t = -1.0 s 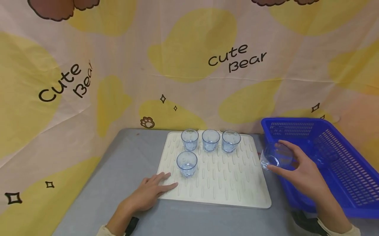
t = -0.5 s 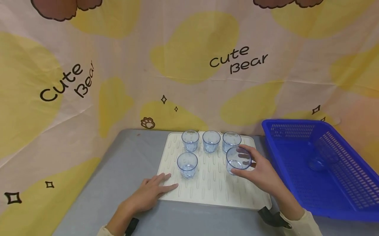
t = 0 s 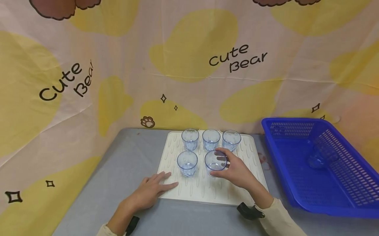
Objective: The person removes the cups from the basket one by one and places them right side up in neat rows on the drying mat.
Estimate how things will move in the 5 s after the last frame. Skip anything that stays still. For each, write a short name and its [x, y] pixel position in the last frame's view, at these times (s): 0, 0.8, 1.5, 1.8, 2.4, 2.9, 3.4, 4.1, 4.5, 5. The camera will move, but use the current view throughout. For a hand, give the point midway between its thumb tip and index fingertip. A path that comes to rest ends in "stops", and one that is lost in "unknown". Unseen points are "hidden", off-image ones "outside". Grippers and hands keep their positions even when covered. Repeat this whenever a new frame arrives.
clear blue cup: [323, 157] [323, 157] [323, 157] [323, 157] [323, 157] [319, 153] [315, 154] [314, 150] [312, 148] [306, 145]
right hand: [211, 161] [206, 164] [253, 134] [277, 128] [314, 139] [315, 150] [312, 152] [308, 146] [307, 144] [301, 141]

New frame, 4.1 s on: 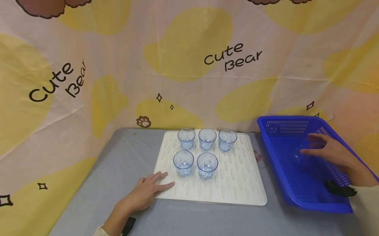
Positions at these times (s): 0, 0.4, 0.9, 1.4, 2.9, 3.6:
clear blue cup: [309, 148] [306, 146] [300, 144] [279, 147] [230, 166] [230, 165]
right hand: [303, 144] [301, 143] [296, 139] [276, 145] [226, 163] [226, 162]

